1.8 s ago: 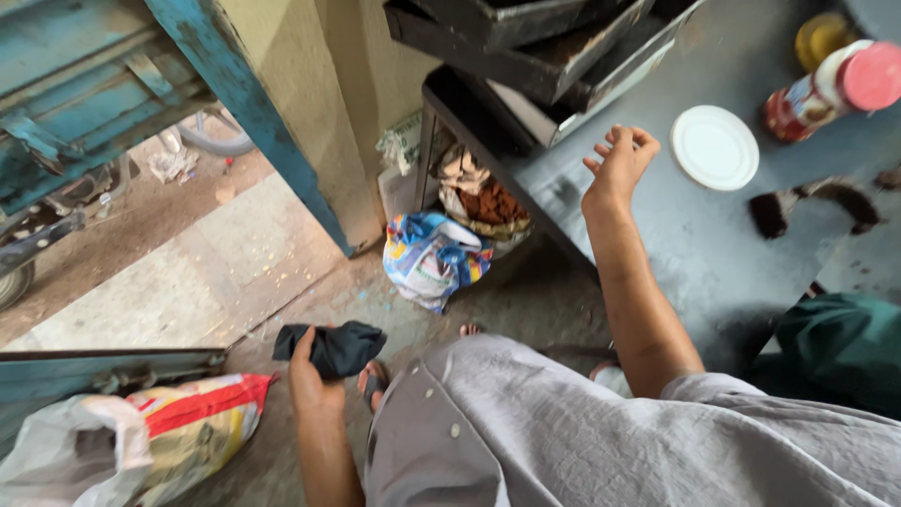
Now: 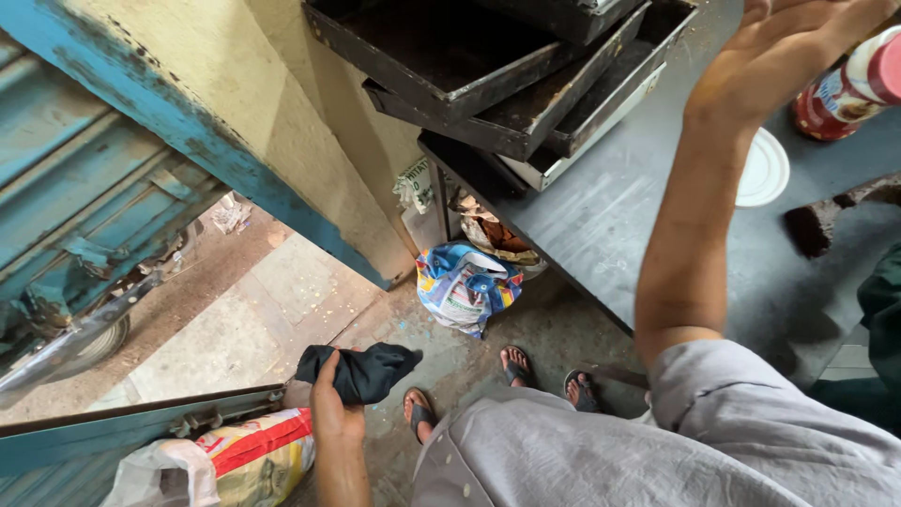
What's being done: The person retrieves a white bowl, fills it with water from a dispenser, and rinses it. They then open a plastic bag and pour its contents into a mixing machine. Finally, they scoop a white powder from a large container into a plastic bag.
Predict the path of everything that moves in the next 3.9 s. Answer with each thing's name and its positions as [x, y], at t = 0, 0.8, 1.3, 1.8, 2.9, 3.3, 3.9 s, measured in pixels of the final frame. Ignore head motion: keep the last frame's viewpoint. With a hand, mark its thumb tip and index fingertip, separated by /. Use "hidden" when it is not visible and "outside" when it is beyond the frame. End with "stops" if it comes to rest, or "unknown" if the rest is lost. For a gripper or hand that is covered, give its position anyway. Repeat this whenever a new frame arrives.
dark cloth: [362, 372] [348, 379] [355, 388] [374, 397] [369, 369] [363, 374] [351, 390]
left hand: [331, 355]/[332, 348] [325, 366]/[330, 361] [330, 374]/[335, 369] [355, 381]/[359, 379] [351, 353]/[353, 351] [342, 358]/[347, 355] [323, 380]/[332, 374]
right hand: [871, 12]/outside [589, 184]/[596, 178] [582, 189]/[589, 180] [562, 200]/[564, 193] [596, 149]/[583, 149] [577, 50]/[572, 50] outside

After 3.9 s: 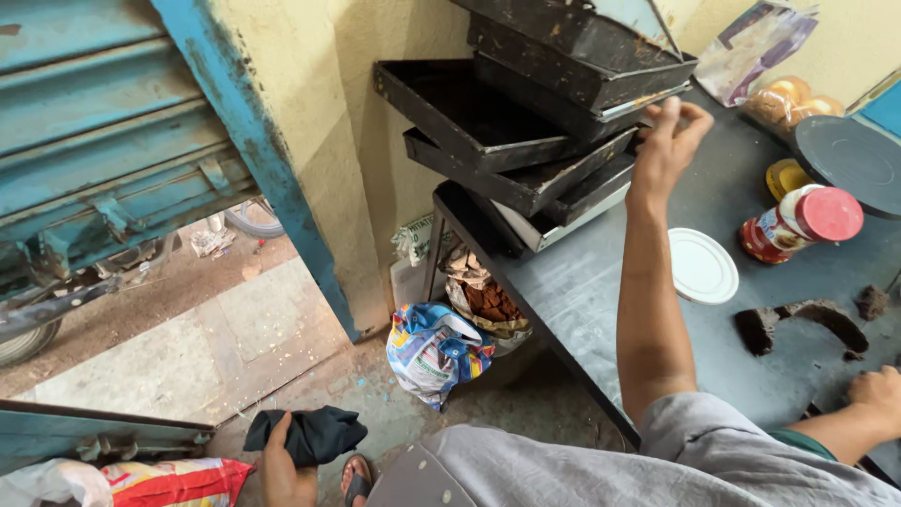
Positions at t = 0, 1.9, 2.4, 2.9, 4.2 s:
dark cloth: [313, 434] [359, 358] outside outside outside
left hand: [286, 417]/[297, 412] [312, 354]/[327, 337] outside outside outside
right hand: [666, 97]/[666, 103] [369, 342]/[357, 328] outside outside outside

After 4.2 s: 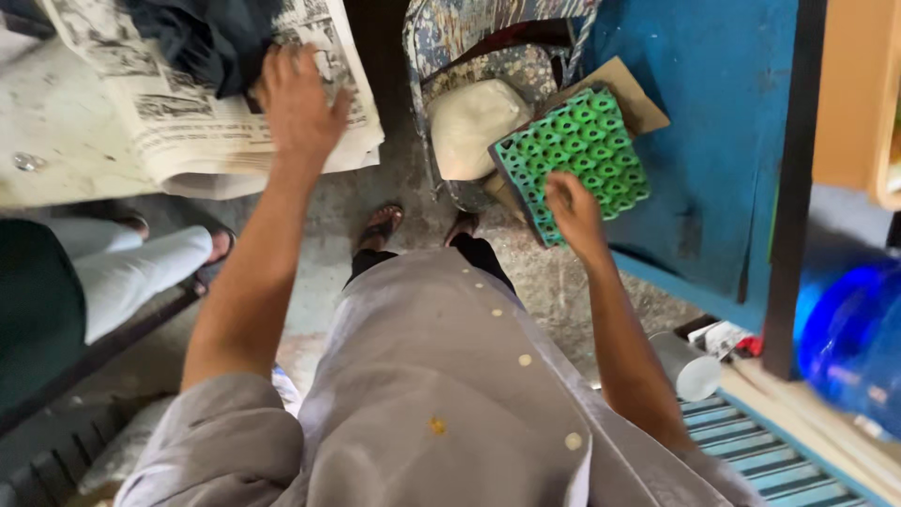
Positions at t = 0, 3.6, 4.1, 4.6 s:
plastic bag of cream-colored contents: [472, 127] outside outside [380, 294]
left hand: [344, 94]/[308, 47] outside outside [247, 404]/[256, 365]

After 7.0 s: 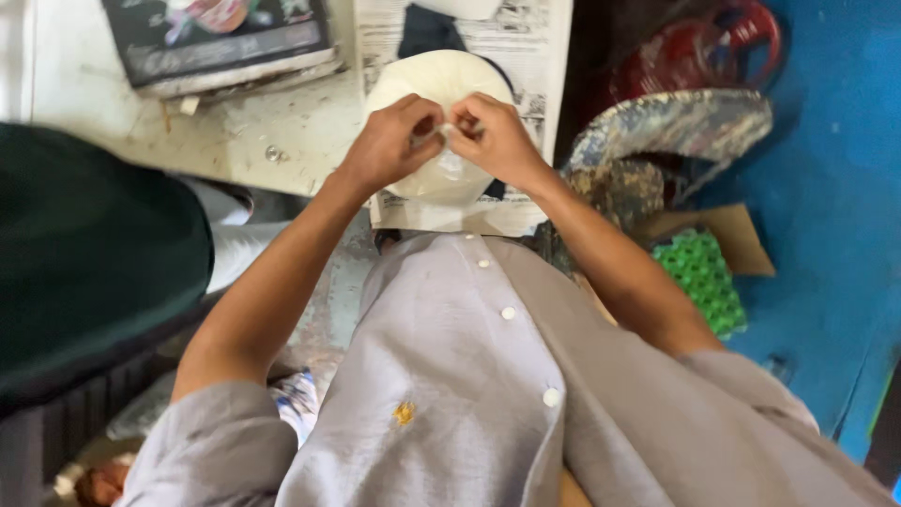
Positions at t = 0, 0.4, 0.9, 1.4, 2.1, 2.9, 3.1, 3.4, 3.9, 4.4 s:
left hand: [440, 140]/[437, 121] [442, 142]/[439, 125] [440, 137]/[439, 127] [442, 127]/[438, 117] [445, 125]/[439, 118] [448, 128]/[440, 120] [436, 104]/[429, 106] [435, 135]/[415, 119] [404, 151]/[382, 115] [407, 124]/[402, 105]
right hand: [449, 134]/[453, 124] [457, 148]/[460, 132] [457, 147]/[457, 134] [457, 140]/[458, 124] [463, 142]/[464, 130] [468, 140]/[468, 143] [481, 158]/[490, 165] [521, 111]/[510, 95] [481, 84]/[465, 71] [430, 131]/[411, 82]

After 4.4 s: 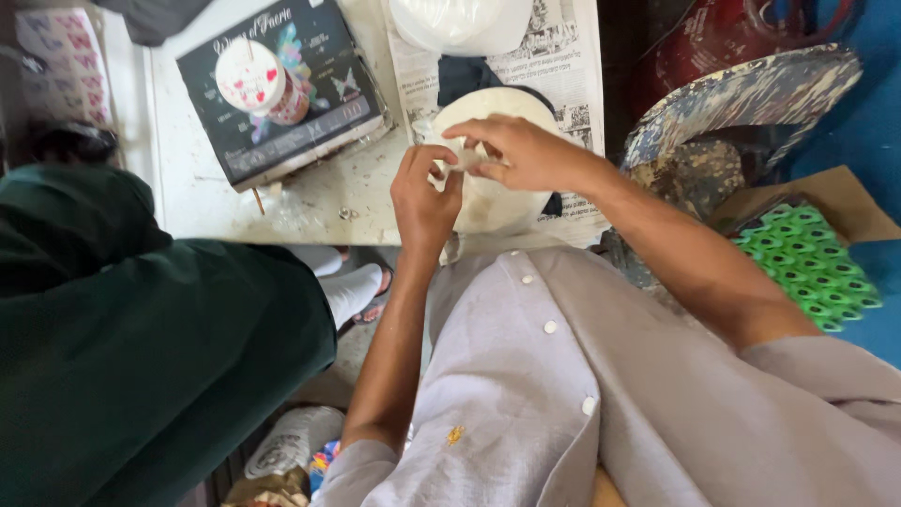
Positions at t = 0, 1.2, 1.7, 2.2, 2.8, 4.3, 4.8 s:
plastic bag of cream-colored contents: [491, 159] [486, 159] [487, 158] [551, 178] [551, 178] hidden hidden
left hand: [456, 174]/[448, 159] [373, 143]/[388, 148] [317, 111]/[334, 116] [553, 100]/[550, 74] [819, 378]/[817, 398] outside outside
right hand: [478, 177]/[453, 137] [582, 136]/[587, 140] [514, 176]/[508, 167] [729, 171]/[714, 144] [747, 461]/[836, 442] outside outside

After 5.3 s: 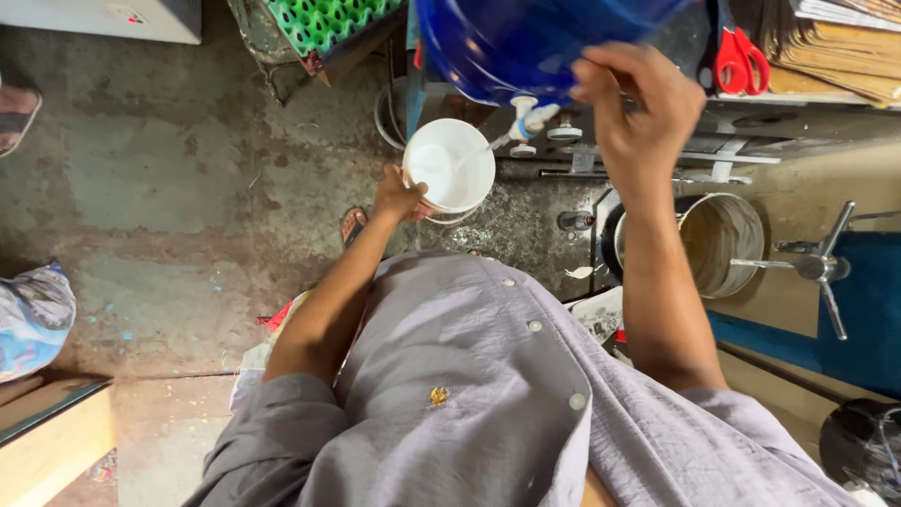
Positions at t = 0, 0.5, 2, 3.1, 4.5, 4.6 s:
white plastic bowl: [449, 166] [460, 165] [468, 162] [385, 144] [367, 163] [354, 125]
left hand: [425, 185]/[404, 175] [431, 187]/[414, 174] [433, 182]/[409, 155] [349, 123]/[319, 114] [316, 140]/[298, 156] [328, 134]/[301, 152]
right hand: [598, 69]/[593, 67] [462, 159]/[458, 151] [456, 186]/[448, 177] [420, 206]/[413, 200] [407, 217]/[403, 208] [380, 196]/[383, 189]

